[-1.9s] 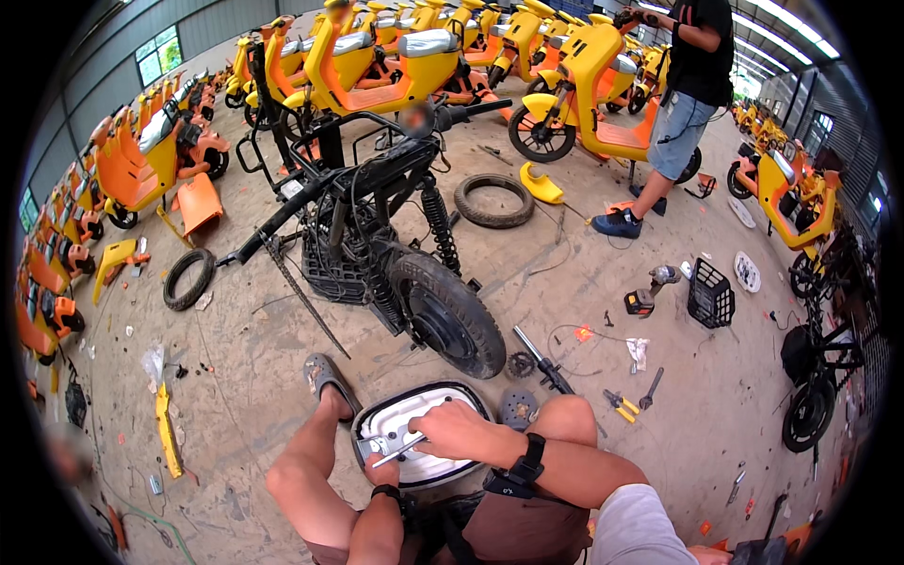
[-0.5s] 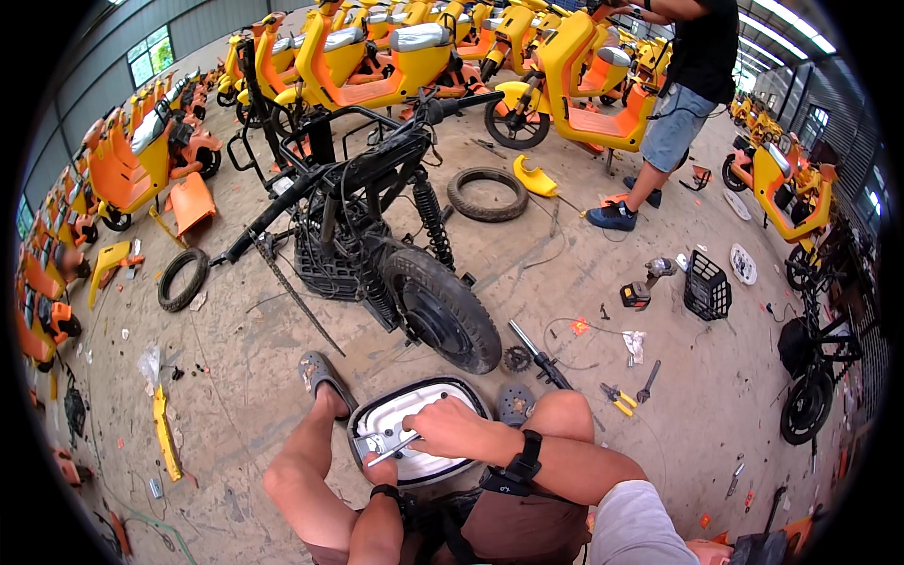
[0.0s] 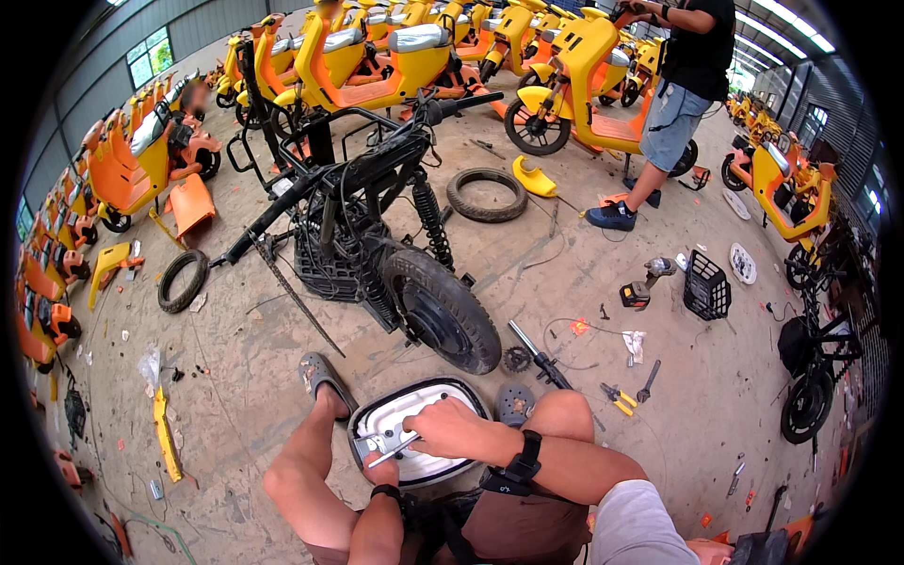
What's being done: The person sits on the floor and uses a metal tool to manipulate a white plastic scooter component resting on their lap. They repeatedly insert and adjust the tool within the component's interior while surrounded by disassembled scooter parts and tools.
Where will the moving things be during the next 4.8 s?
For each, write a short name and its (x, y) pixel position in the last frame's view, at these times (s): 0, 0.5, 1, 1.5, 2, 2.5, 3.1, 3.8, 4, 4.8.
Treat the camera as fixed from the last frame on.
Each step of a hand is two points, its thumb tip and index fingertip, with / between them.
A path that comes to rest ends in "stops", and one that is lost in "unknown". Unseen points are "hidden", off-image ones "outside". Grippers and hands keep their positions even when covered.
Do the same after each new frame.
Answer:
metal T-handle socket wrench: (408, 442) (406, 444) (404, 445) (403, 446) (402, 446) (399, 446) (399, 448) (399, 373) (383, 361) hidden
left hand: (384, 458)/(382, 449) (383, 456)/(378, 447) (381, 456)/(372, 443) (380, 457)/(373, 446) (381, 456)/(375, 446) (380, 457)/(375, 449) (384, 459)/(381, 462) (376, 419)/(379, 418) (248, 483)/(257, 479) unknown
right hand: (415, 447)/(413, 428) (414, 448)/(411, 430) (411, 448)/(408, 430) (410, 448)/(407, 431) (407, 449)/(405, 432) (407, 450)/(405, 433) (408, 453)/(408, 438) (408, 383)/(410, 367) (403, 371)/(405, 360) (393, 391)/(399, 375)

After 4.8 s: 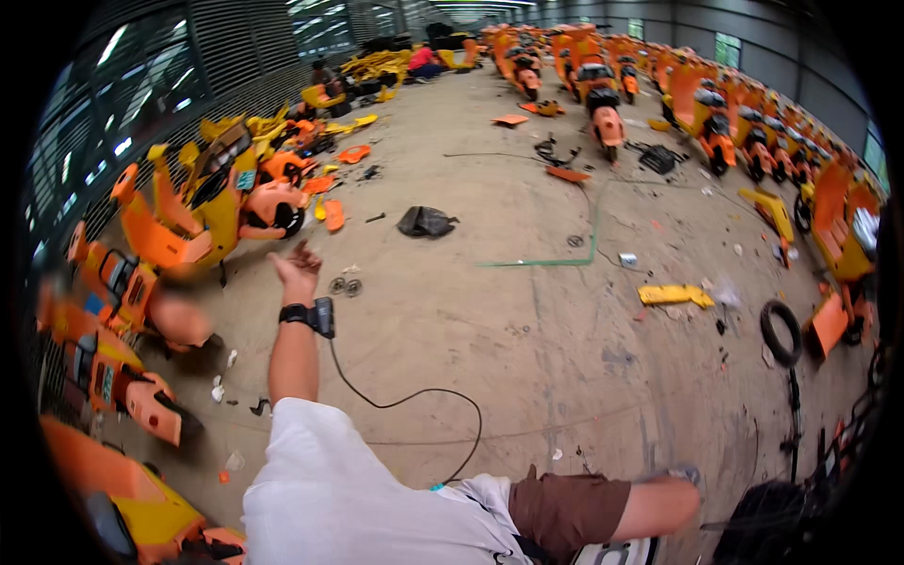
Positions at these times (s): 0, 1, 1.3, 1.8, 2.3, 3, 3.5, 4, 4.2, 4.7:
left hand: (269, 253)/(309, 240) (774, 510)/(767, 525) (767, 532)/(756, 545) (765, 520)/(753, 532) (760, 530)/(748, 544) (754, 532)/(741, 543) (783, 487)/(760, 518) (785, 505)/(772, 520) outside/(708, 563) outside

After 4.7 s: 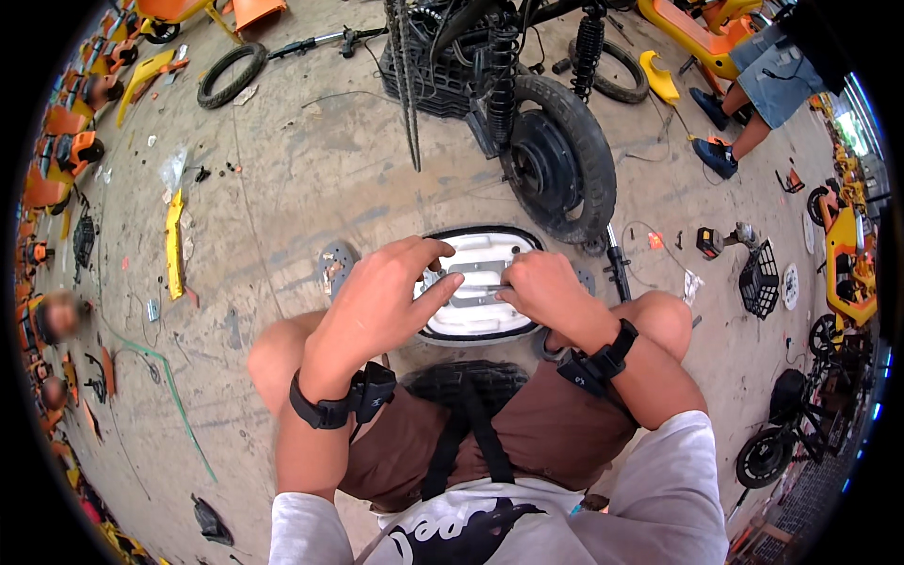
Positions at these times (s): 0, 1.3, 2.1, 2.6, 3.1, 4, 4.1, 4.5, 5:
metal T-handle socket wrench: (487, 288) (488, 284) (491, 279) (490, 284) (491, 286) (497, 295) (502, 297) (484, 300) (486, 268)
left hand: (455, 278)/(445, 250) (447, 284)/(438, 256) (443, 292)/(433, 259) (439, 292)/(432, 259) (441, 292)/(434, 258) (446, 295)/(436, 262) (448, 294)/(438, 261) (310, 278)/(434, 306) (456, 285)/(444, 269)
right hand: (504, 288)/(510, 281) (501, 297)/(513, 294) (513, 296)/(516, 290) (510, 298)/(514, 294) (507, 298)/(514, 294) (512, 301)/(499, 295) (513, 299)/(504, 294) (498, 308)/(516, 299) (499, 293)/(500, 278)

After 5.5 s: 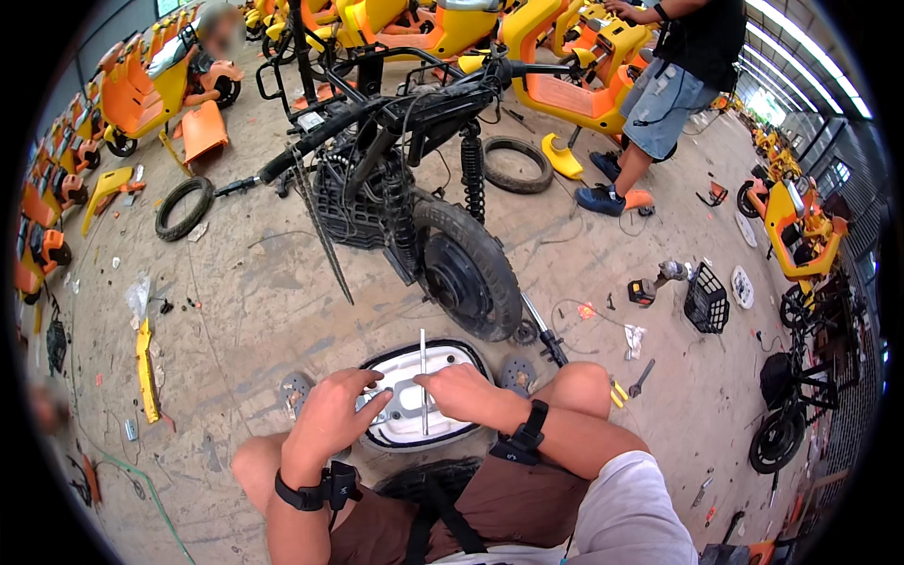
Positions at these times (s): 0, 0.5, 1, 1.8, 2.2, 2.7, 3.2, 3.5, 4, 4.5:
metal T-handle socket wrench: (424, 383) (421, 383) (457, 422) (461, 424) stops
left hand: (388, 396)/(378, 381) (387, 397)/(377, 382) (279, 466)/(275, 450) (309, 517)/(312, 509) (310, 522)/(314, 506) (307, 525)/(310, 502) (307, 513)/(311, 500) (302, 517)/(307, 500) stops
right hand: (439, 394)/(427, 386) (427, 399)/(419, 358) (431, 397)/(409, 354) (427, 395)/(406, 352) (436, 394)/(404, 354) (436, 395)/(403, 357) stops

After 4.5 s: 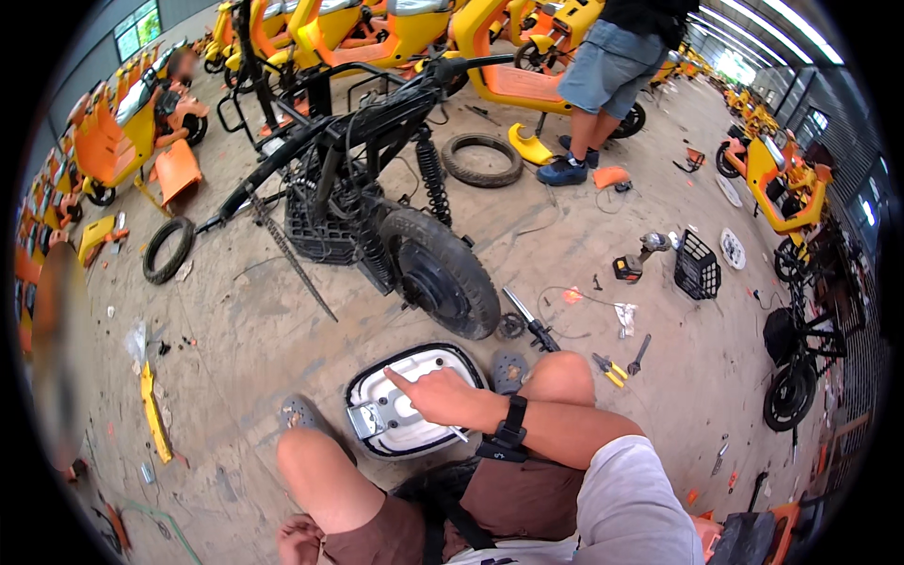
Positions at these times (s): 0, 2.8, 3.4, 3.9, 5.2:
metal T-handle socket wrench: (456, 431) (432, 405) (449, 420) (408, 374) (402, 412)
right hand: (428, 402)/(392, 367) (424, 403)/(401, 383) (429, 406)/(420, 398) (429, 397)/(421, 393) (408, 427)/(426, 416)

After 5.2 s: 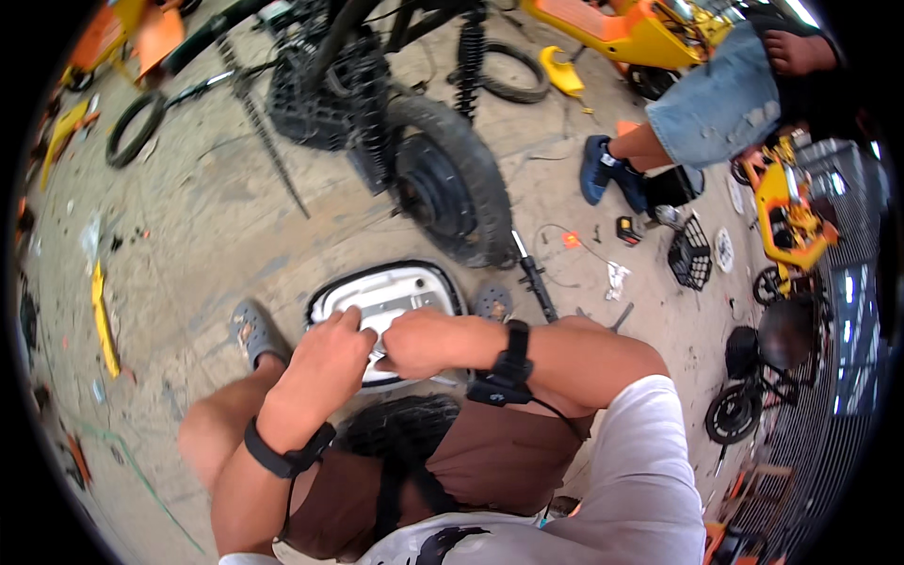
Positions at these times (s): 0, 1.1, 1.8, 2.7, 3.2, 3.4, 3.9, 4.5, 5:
metal T-handle socket wrench: (379, 353) (409, 289) (447, 308) (412, 297) (434, 315) (432, 325) (417, 322) (430, 324) (443, 319)
left hand: (360, 359)/(364, 348) (433, 326)/(421, 318) (428, 321)/(426, 319) (431, 327)/(427, 321) (419, 330)/(415, 326) (420, 324)/(418, 321) (425, 347)/(420, 332) (433, 360)/(428, 352) (431, 335)/(431, 321)
right hand: (384, 371)/(405, 357) (438, 304)/(444, 296) (430, 318)/(437, 307) (444, 337)/(442, 331) (440, 322)/(434, 305) (447, 325)/(445, 308) (449, 383)/(444, 365) (440, 335)/(415, 314) (454, 341)/(464, 318)

